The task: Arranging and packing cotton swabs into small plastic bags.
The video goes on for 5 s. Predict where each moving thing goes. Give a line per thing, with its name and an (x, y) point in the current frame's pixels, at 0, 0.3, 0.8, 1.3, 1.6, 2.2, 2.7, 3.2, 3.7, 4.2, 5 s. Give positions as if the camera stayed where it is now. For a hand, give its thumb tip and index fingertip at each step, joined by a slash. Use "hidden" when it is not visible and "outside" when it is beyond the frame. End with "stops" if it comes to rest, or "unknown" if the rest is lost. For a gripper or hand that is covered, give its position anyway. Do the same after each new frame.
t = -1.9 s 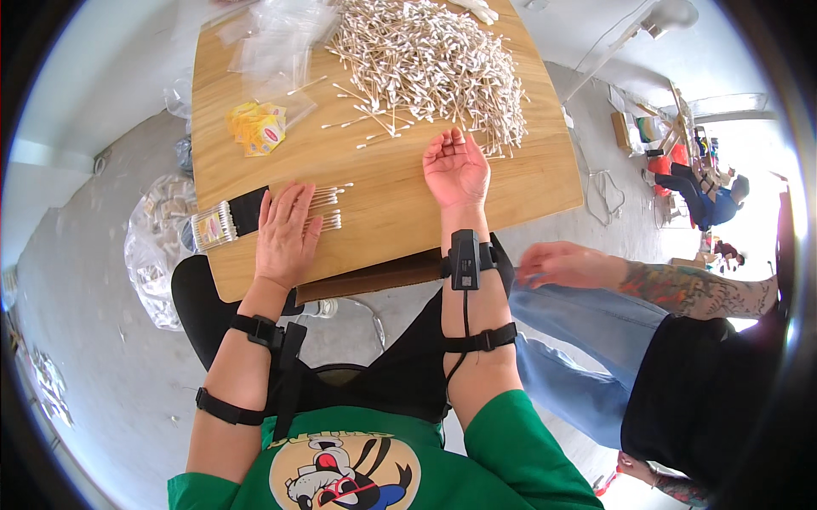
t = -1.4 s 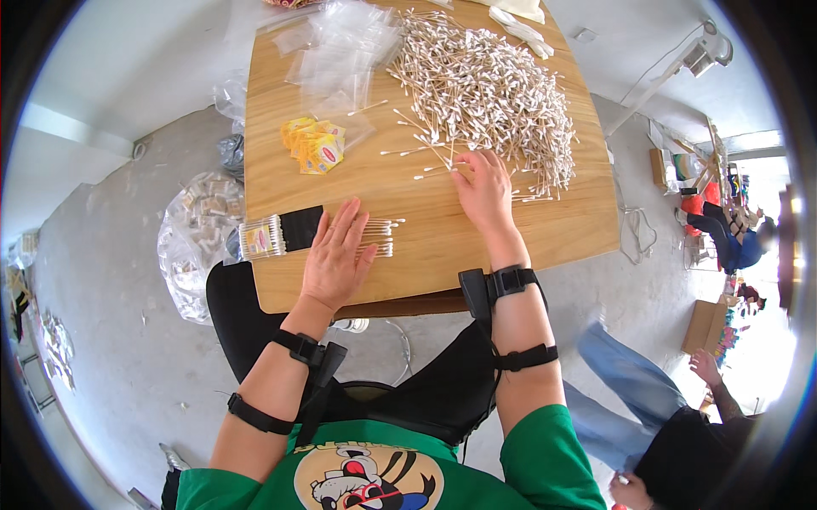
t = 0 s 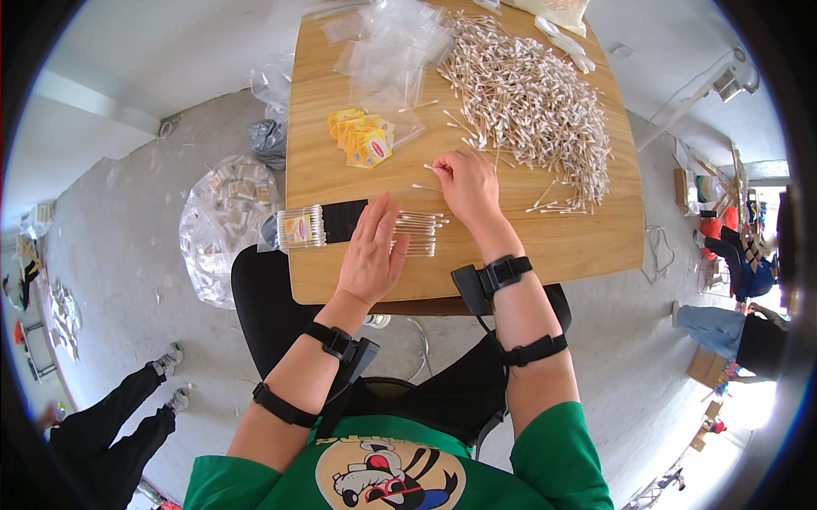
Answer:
left hand: (403, 240)/(397, 205) (395, 232)/(390, 202) (386, 211)/(384, 177) (385, 210)/(388, 184) (383, 210)/(388, 184) (403, 231)/(399, 194) unknown
right hand: (434, 172)/(436, 171) (425, 188)/(424, 186) (443, 199)/(429, 181) (451, 195)/(426, 178) (438, 198)/(419, 180) (441, 247)/(431, 234) (443, 247)/(436, 242) (432, 238)/(431, 236) (431, 238)/(432, 237) (439, 240)/(438, 238) (437, 234)/(437, 232)

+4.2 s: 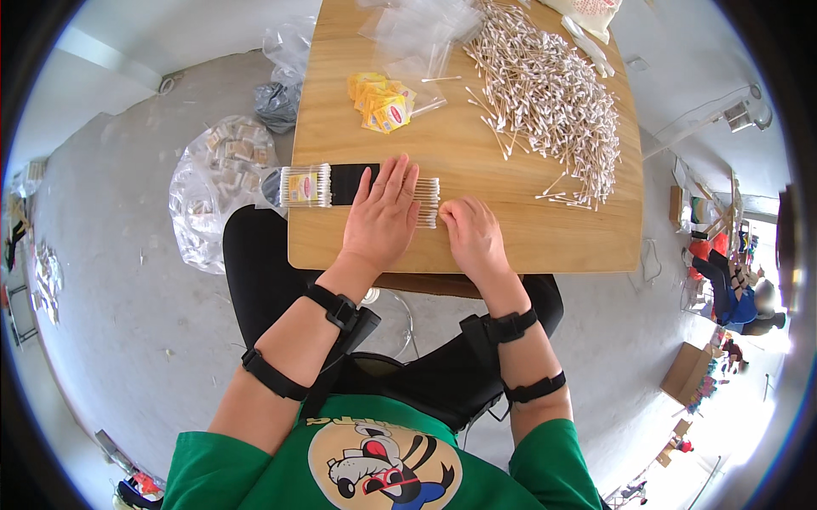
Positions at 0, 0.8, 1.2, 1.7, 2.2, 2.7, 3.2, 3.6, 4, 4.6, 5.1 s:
right hand: (447, 215)/(447, 213) (445, 210)/(445, 207) (469, 216)/(469, 214) (455, 251)/(454, 247) (449, 258)/(455, 260) (434, 274)/(432, 254) (447, 238)/(440, 226) (451, 233)/(442, 222) (453, 229)/(443, 213) (453, 230)/(442, 214) (453, 222)/(442, 206)

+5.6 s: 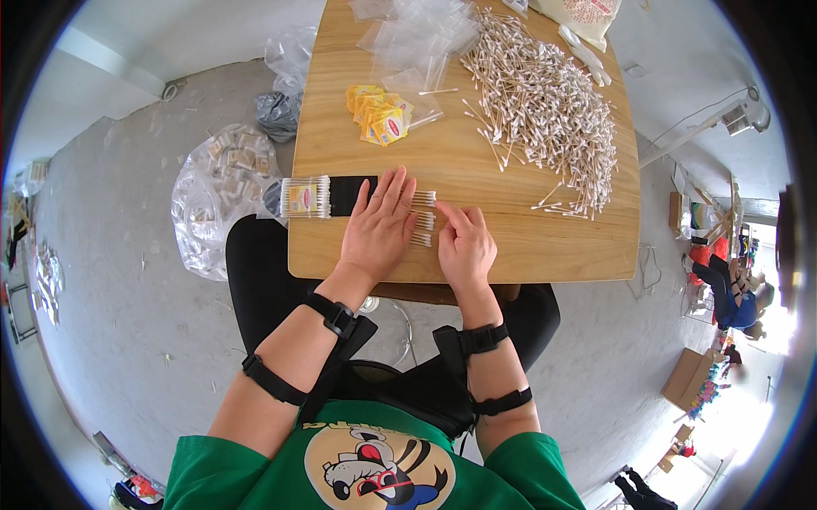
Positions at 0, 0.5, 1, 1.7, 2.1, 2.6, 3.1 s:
row of cotton swabs: (420, 218) (419, 223) (418, 223) (401, 212) (366, 201) (343, 202) (342, 196)
right hand: (450, 227)/(439, 209) (444, 206)/(439, 198) (458, 202)/(465, 184) (418, 230)/(428, 196) (382, 215)/(387, 178) (350, 218)/(352, 178) (366, 184)/(375, 151)

